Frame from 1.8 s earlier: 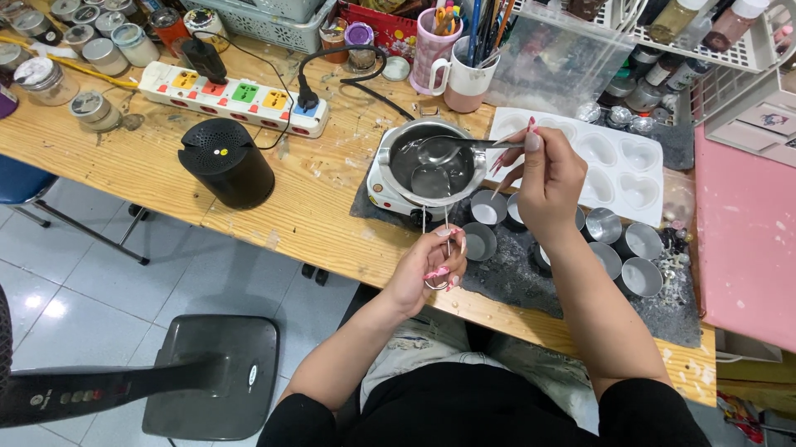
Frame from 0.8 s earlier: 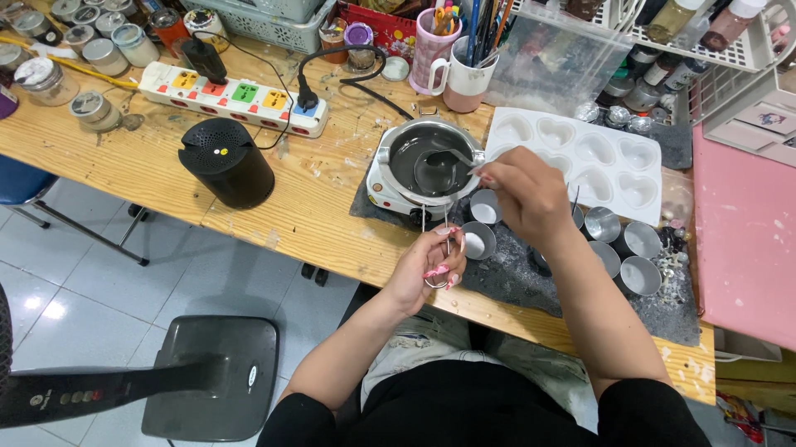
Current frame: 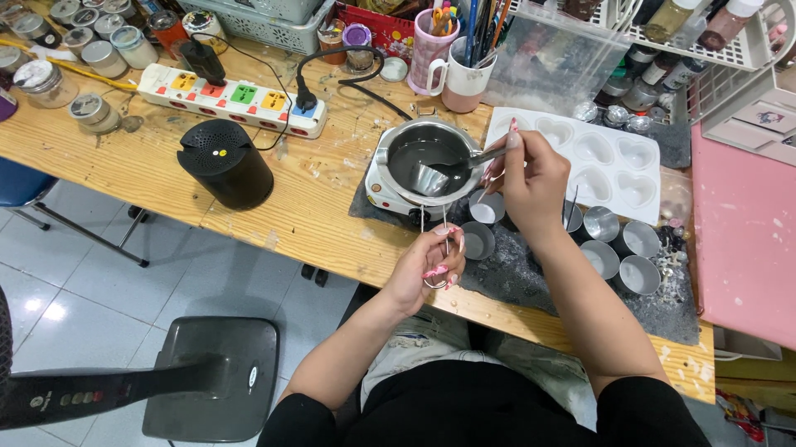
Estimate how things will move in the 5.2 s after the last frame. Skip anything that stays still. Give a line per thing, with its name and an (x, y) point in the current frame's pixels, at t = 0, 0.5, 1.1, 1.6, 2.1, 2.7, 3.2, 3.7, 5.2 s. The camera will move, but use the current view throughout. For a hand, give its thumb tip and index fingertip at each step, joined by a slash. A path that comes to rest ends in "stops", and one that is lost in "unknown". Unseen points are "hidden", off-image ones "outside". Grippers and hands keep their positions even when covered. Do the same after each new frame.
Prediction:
metal spoon: (473, 161) (464, 157) (477, 160) (462, 157) (468, 153) (454, 170) (464, 158) (455, 162) (445, 181)
small aluminium cup: (430, 180) (421, 175) (426, 178) (420, 171) (426, 162) (418, 171) (408, 171) (420, 159) (426, 170)
right hand: (511, 138)/(496, 147) (520, 136)/(506, 143) (506, 139)/(491, 149) (529, 124)/(508, 136) (502, 145)/(491, 142) (470, 167)/(462, 163) (502, 137)/(484, 147) (502, 149)/(484, 156) (464, 200)/(461, 189)

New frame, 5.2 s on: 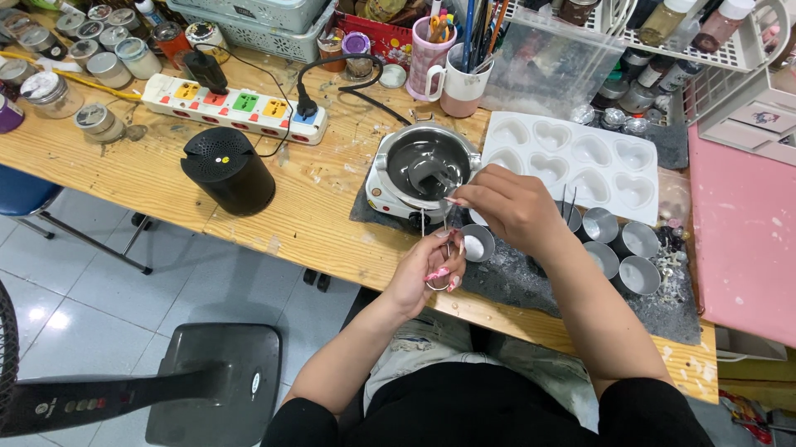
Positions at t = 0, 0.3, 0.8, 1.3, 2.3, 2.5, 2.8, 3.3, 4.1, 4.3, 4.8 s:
metal spoon: (444, 185) (439, 178) (443, 163) (457, 164) (470, 155) (470, 163) (458, 162) (451, 177) (461, 165) (468, 169) (471, 165)
small aluminium cup: (425, 174) (424, 164) (424, 164) (429, 158) (432, 163) (432, 166) (420, 168) (417, 170) (435, 152) (435, 155) (423, 174)
left hand: (442, 232)/(459, 248) (442, 232)/(459, 248) (443, 232)/(460, 249) (444, 231)/(459, 248) (450, 234)/(462, 252) (445, 234)/(459, 249) (436, 227)/(455, 240) (433, 234)/(463, 247) (427, 246)/(457, 253) stops
right hand: (463, 203)/(460, 193) (460, 209)/(451, 196) (461, 199)/(457, 184) (479, 161)/(475, 164) (529, 138)/(512, 145) (493, 160)/(486, 158) (487, 156)/(479, 159) (471, 179)/(465, 171) (478, 193)/(471, 179) (488, 168)/(481, 164) (523, 137)/(505, 147)

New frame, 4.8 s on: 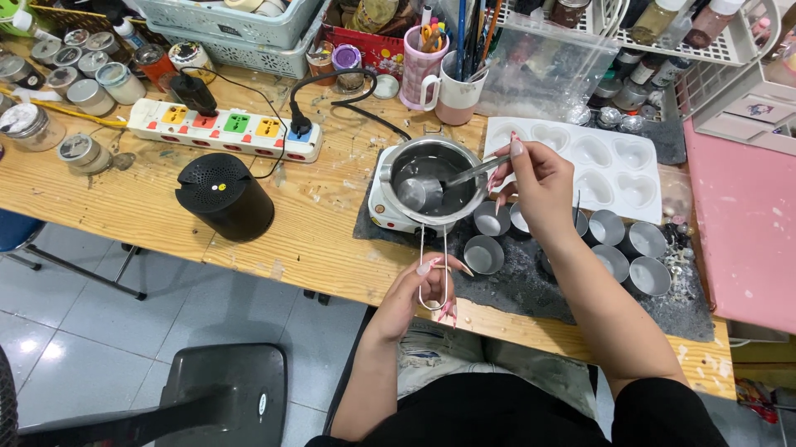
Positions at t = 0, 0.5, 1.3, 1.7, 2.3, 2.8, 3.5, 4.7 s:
metal spoon: (465, 176) (467, 169) (459, 182) (463, 177) (472, 156) (471, 173) (477, 166) (477, 166)
black tweezers: (577, 209) (577, 209) (577, 209) (577, 209) hidden hidden (570, 205) (519, 131)
left hand: (430, 267)/(459, 267) (435, 252)/(456, 263) (436, 247)/(453, 261) (441, 247)/(456, 259) (444, 245)/(457, 259) (445, 244)/(460, 258) (439, 243)/(458, 257) (441, 251)/(458, 261)
right hand: (516, 146)/(498, 157) (527, 141)/(508, 149) (482, 177)/(475, 176) (511, 144)/(494, 157) (533, 136)/(516, 143) (502, 171)/(495, 164) (555, 220)/(571, 217) (498, 137)/(494, 116)

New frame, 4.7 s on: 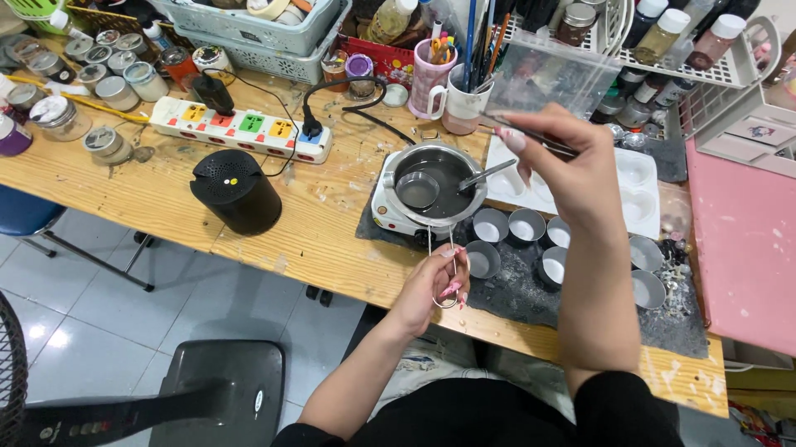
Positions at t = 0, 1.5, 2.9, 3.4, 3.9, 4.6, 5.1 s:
small aluminium cup: (417, 190) (424, 188) (441, 195) (444, 192) (449, 176) (444, 178) (443, 194)
black tweezers: (529, 134) (457, 161) (473, 217) (480, 213) (495, 170) (478, 191) (478, 221)
right hand: (508, 141)/(505, 121) (451, 171)/(451, 151) (479, 237)/(477, 250) (488, 232)/(483, 235) (490, 168)/(493, 158) (490, 209)/(474, 207) (484, 235)/(484, 246)

